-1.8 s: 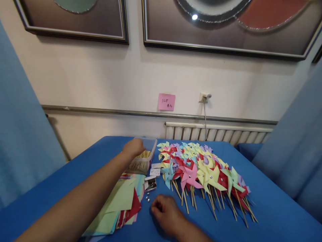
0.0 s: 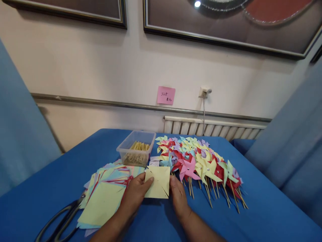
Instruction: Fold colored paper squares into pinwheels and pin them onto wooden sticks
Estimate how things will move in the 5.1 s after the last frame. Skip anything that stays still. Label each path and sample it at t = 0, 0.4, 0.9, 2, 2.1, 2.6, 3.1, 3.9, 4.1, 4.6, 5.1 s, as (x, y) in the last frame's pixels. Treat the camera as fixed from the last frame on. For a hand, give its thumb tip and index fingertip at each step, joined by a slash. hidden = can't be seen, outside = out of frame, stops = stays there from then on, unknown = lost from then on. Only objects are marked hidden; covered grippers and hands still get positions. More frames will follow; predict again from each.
yellow paper pinwheel square: (157, 182) (158, 177) (157, 181) (151, 177) (152, 178) (152, 177) (155, 180) (153, 182) (155, 186) (159, 191) (161, 184)
left hand: (157, 177)/(157, 174) (149, 176)/(153, 172) (146, 173)/(154, 168) (149, 176)/(153, 172) (150, 177)/(155, 174) (151, 178)/(155, 179) (156, 183)/(158, 178) (156, 185)/(157, 183) (157, 188)/(158, 189) (161, 192)/(161, 188) (160, 188)/(159, 192)
right hand: (169, 179)/(162, 178) (164, 179)/(162, 177) (165, 181)/(163, 180) (158, 193)/(153, 182) (159, 191)/(154, 183) (158, 188)/(158, 191) (162, 185)/(162, 189) (162, 184)/(163, 181) (166, 180)/(165, 180) (158, 188)/(162, 186) (163, 182)/(167, 179)

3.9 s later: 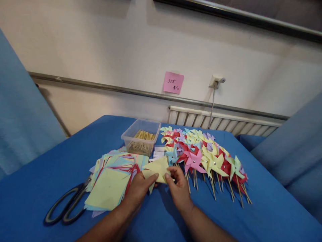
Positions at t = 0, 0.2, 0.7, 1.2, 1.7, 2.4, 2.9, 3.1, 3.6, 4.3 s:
yellow paper pinwheel square: (157, 171) (160, 176) (163, 181) (165, 175) (158, 174) (153, 169) (157, 174) stops
left hand: (161, 175)/(161, 173) (161, 178)/(162, 179) (165, 182)/(165, 178) (165, 178)/(163, 182) (160, 174)/(162, 173) (154, 170)/(157, 171) (161, 176)/(160, 181) (162, 176)/(159, 183) stops
right hand: (167, 174)/(168, 171) (171, 170)/(169, 170) (162, 178)/(166, 176) (168, 172)/(171, 169) (170, 172)/(169, 170) (160, 186)/(157, 177) (162, 179)/(164, 184) stops

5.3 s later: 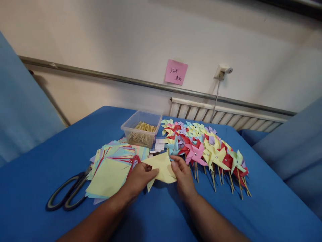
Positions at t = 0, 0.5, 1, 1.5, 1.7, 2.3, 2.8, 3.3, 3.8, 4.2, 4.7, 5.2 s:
yellow paper pinwheel square: (160, 169) (165, 172) (167, 169) (159, 164) (154, 160) (159, 165) (161, 166) (161, 166) (159, 165) (162, 182) (166, 169) (158, 165)
left hand: (162, 171)/(163, 169) (164, 174)/(161, 167) (164, 170)/(166, 165) (158, 163)/(161, 160) (153, 159)/(155, 155) (161, 167)/(161, 163) (162, 166)/(163, 167) (161, 167)/(161, 169) (161, 166)/(160, 164) (162, 181)/(162, 173) (165, 170)/(167, 166) (157, 163)/(159, 159)
right hand: (172, 164)/(171, 157) (163, 170)/(166, 164) (168, 166)/(171, 162) (171, 165)/(172, 162) (166, 171)/(166, 165) (161, 174)/(162, 177) (163, 171)/(166, 175) (163, 171)/(165, 175) (172, 165)/(174, 160) (161, 181)/(163, 172) (168, 166)/(173, 162) (170, 168)/(173, 156)

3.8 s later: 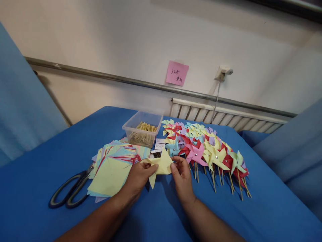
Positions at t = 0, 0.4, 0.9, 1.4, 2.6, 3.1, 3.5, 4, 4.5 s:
yellow paper pinwheel square: (159, 165) (163, 181) (167, 168) (158, 164) (161, 168) stops
left hand: (161, 166)/(160, 164) (163, 180)/(162, 172) (166, 169)/(168, 165) (158, 162)/(159, 158) (163, 168)/(161, 171) (163, 169)/(162, 171) (164, 169)/(162, 172) (163, 168)/(162, 166) (163, 170)/(163, 169)
right hand: (173, 164)/(174, 159) (162, 180)/(163, 171) (168, 165)/(173, 162) (170, 167)/(174, 156) (165, 169)/(167, 174) (165, 169)/(168, 175) (165, 169)/(168, 175) (164, 170)/(169, 166) (166, 169)/(170, 161)

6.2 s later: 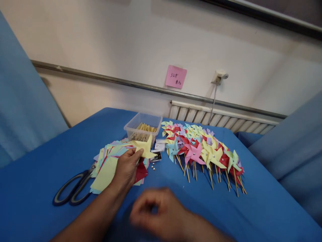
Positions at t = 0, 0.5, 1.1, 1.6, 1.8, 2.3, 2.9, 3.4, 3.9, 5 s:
yellow paper pinwheel square: (144, 149) (145, 150) (147, 152) (149, 153) stops
left hand: (145, 149)/(143, 152) (146, 150)/(145, 153) (147, 151)/(145, 155) (150, 153)/(148, 157) stops
right hand: (142, 200)/(141, 201) (156, 171)/(151, 169) (157, 169)/(156, 170) (161, 169)/(160, 170) (162, 169)/(160, 172) (160, 170)/(158, 170) (162, 170)/(160, 171) (161, 172)/(160, 175) (163, 172)/(158, 174) (166, 172)/(162, 173)

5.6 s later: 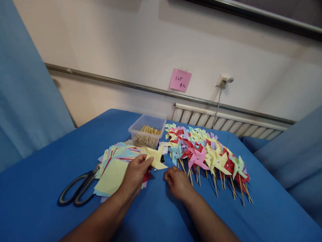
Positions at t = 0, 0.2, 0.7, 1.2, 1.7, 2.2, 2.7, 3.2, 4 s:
yellow paper pinwheel square: (155, 158) (155, 158) (155, 158) (155, 158) (155, 159) (155, 159) (155, 159) (156, 159) (165, 165)
left hand: (154, 157)/(153, 160) (154, 157)/(153, 160) (154, 157)/(153, 161) (154, 157)/(153, 161) (154, 157)/(153, 161) (154, 158)/(153, 161) (155, 157)/(153, 161) (155, 158)/(154, 161) (165, 168)/(162, 171)
right hand: (168, 178)/(166, 180) (169, 177)/(167, 179) (170, 174)/(168, 175) (169, 176)/(167, 177) (169, 177)/(169, 179) (169, 176)/(167, 179) (169, 176)/(167, 175) (171, 171)/(169, 172) (169, 170)/(168, 172)

